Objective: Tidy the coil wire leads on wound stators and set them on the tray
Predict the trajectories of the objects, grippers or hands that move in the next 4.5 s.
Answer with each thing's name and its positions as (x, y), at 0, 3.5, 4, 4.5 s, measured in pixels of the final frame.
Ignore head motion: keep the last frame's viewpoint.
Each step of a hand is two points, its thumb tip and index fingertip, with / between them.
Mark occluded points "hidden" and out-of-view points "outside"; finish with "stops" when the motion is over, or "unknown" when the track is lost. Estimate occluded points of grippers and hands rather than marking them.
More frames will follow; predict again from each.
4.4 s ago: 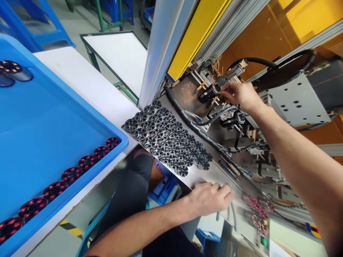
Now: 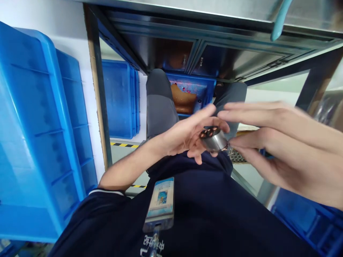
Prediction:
copper-wound stator: (213, 139) (236, 165) (252, 160) (278, 162)
left hand: (212, 100)/(225, 135) (247, 166)/(247, 153) (235, 146)/(245, 149) (249, 158)/(257, 157)

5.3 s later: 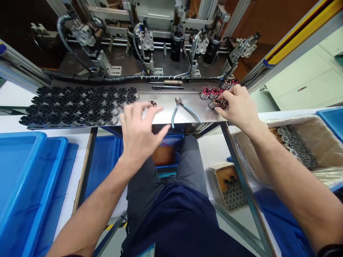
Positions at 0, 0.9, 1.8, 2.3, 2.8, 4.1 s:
copper-wound stator: (152, 106) (146, 112) (146, 112) (146, 112) (146, 112) hidden
copper-wound stator: (220, 104) (163, 167) (172, 150) (170, 151) (165, 162) (166, 172)
left hand: (162, 124)/(160, 109) (178, 177)/(164, 158) (173, 167)/(162, 153) (170, 164)/(156, 156) (177, 162)/(164, 156) (176, 177)/(170, 166)
right hand: (217, 107)/(217, 102) (175, 165)/(170, 146) (169, 156)/(173, 142) (167, 161)/(174, 142) (169, 160)/(172, 164) unknown

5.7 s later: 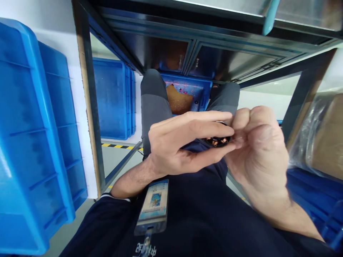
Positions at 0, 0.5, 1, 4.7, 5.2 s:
copper-wound stator: (219, 140) (216, 128) (221, 146) (211, 159) (227, 152)
left hand: (240, 143)/(229, 133) (220, 141)/(219, 134) (218, 143)/(200, 105) (234, 147)/(218, 143) (227, 155)/(219, 171)
right hand: (249, 120)/(248, 145) (217, 132)/(223, 128) (233, 154)/(241, 157) unknown

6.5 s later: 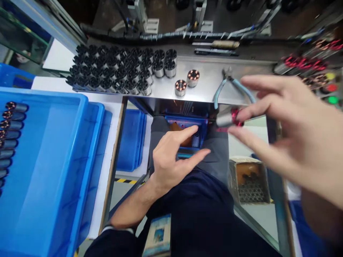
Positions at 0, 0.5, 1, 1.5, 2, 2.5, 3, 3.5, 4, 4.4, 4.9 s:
red-wound stator: (230, 118) (215, 156) (224, 141) (224, 137) (214, 148) (212, 154) (212, 161) (211, 161) (207, 164) (208, 164) (211, 161)
left hand: (208, 150)/(198, 133) (230, 182)/(223, 145) (190, 134)/(190, 134) (189, 128)/(190, 133) (231, 156)/(223, 143) (216, 154)/(220, 149) (219, 168)/(228, 158) (223, 163)/(221, 157) (222, 177)/(218, 158) (216, 165)/(219, 156) (195, 138)/(209, 145)
right hand: (231, 125)/(236, 119) (219, 158)/(216, 138) (222, 145)/(230, 128) (222, 144)/(236, 130) (218, 150)/(225, 153) (216, 153)/(221, 148) (215, 156)/(223, 151) (218, 154)/(218, 151) (218, 157)/(222, 164) (216, 160)/(215, 158) (221, 171)/(224, 170)

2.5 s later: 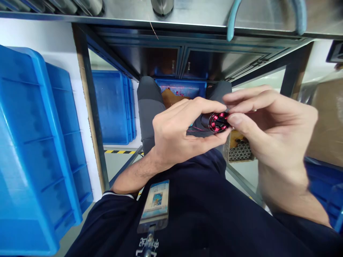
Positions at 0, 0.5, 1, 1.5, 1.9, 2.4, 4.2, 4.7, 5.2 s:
red-wound stator: (219, 121) (216, 132) (215, 133) (208, 136) (208, 136) (213, 132) (227, 137) (216, 140) (213, 141)
left hand: (221, 121)/(229, 112) (222, 140)/(240, 127) (230, 133)/(226, 124) (223, 150)/(223, 127) (217, 135)/(223, 124) (190, 97)/(210, 110) (219, 138)/(230, 143) (210, 141)/(225, 139) (207, 146)/(222, 138)
right hand: (221, 120)/(231, 111) (219, 124)/(230, 117) (224, 122)/(225, 117) (225, 125)/(229, 136) (219, 129)/(217, 127) (225, 144)/(229, 142) (261, 150)/(249, 153) unknown

